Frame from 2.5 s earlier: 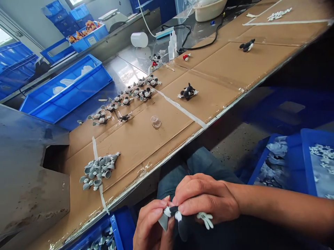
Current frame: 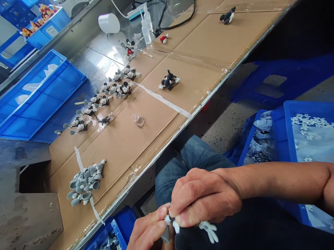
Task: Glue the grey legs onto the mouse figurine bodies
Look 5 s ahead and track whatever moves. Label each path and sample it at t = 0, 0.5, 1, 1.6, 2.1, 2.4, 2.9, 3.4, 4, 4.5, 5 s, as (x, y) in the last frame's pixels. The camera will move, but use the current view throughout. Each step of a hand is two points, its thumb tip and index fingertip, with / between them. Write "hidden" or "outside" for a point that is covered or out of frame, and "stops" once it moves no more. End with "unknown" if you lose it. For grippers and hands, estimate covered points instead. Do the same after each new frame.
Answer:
black mouse figurine with grey legs: (175, 222) (174, 218) (171, 215) (165, 202) (167, 204) (168, 209) (170, 212) (170, 213) (170, 213) (167, 210) (164, 199)
right hand: (197, 226)/(183, 226) (195, 225)/(179, 219) (192, 222)/(176, 217) (179, 202)/(168, 206) (183, 214)/(171, 212) (193, 224)/(173, 217) (188, 219)/(176, 217) (191, 220)/(178, 218) (190, 220)/(177, 218) (186, 217)/(173, 215) (178, 202)/(168, 209)

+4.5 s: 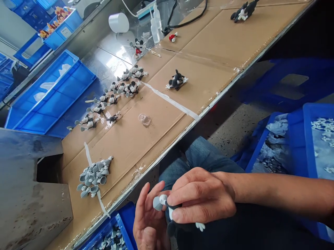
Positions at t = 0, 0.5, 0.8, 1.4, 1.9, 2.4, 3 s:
black mouse figurine with grey legs: (171, 210) (168, 199) (167, 198) (166, 181) (162, 183) (164, 189) (165, 195)
right hand: (190, 219)/(177, 216) (183, 203)/(172, 209) (180, 203)/(170, 208) (163, 191)/(164, 179) (161, 190)/(165, 185) (165, 198)/(167, 184) (168, 201)/(163, 188)

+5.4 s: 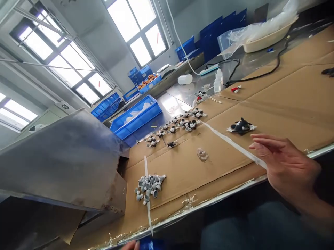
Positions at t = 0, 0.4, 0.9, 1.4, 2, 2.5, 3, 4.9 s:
black mouse figurine with grey legs: (150, 139) (150, 139) (151, 140) (135, 129) (198, 217) (200, 226) (202, 229) (151, 134)
left hand: (134, 208)/(131, 213) (144, 136)/(142, 137) (151, 135)/(149, 136) (135, 132)/(130, 130) (192, 215)/(189, 201) (197, 226)/(188, 215) (200, 225)/(190, 216) (151, 133)/(149, 132)
right hand: (251, 144)/(254, 141) (248, 150)/(246, 149) unknown

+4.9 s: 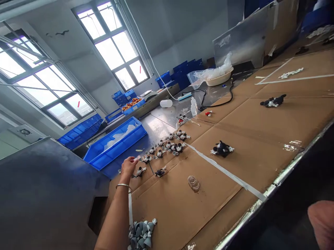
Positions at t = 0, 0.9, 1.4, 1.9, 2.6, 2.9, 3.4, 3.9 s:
black mouse figurine with grey legs: (135, 160) (128, 169) stops
black mouse figurine with grey legs: (147, 160) (126, 184) (149, 221) outside outside outside outside outside
left hand: (136, 159)/(133, 158) (122, 187)/(111, 191) unknown

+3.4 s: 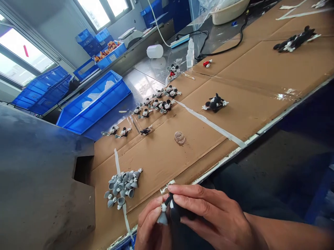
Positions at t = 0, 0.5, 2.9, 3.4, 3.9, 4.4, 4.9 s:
black mouse figurine with grey legs: (172, 207) (172, 204) (112, 138) stops
left hand: (170, 215)/(158, 208) (167, 211)/(155, 206) (105, 136)/(103, 138) (116, 128)/(112, 129) (130, 109)/(126, 109) (153, 107)/(150, 106) (156, 105)/(153, 106)

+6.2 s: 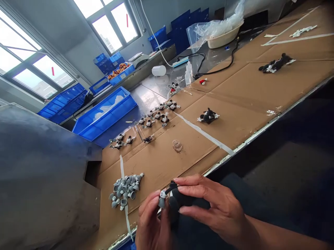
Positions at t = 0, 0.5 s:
left hand: (164, 201)/(157, 200) (171, 206)/(161, 200)

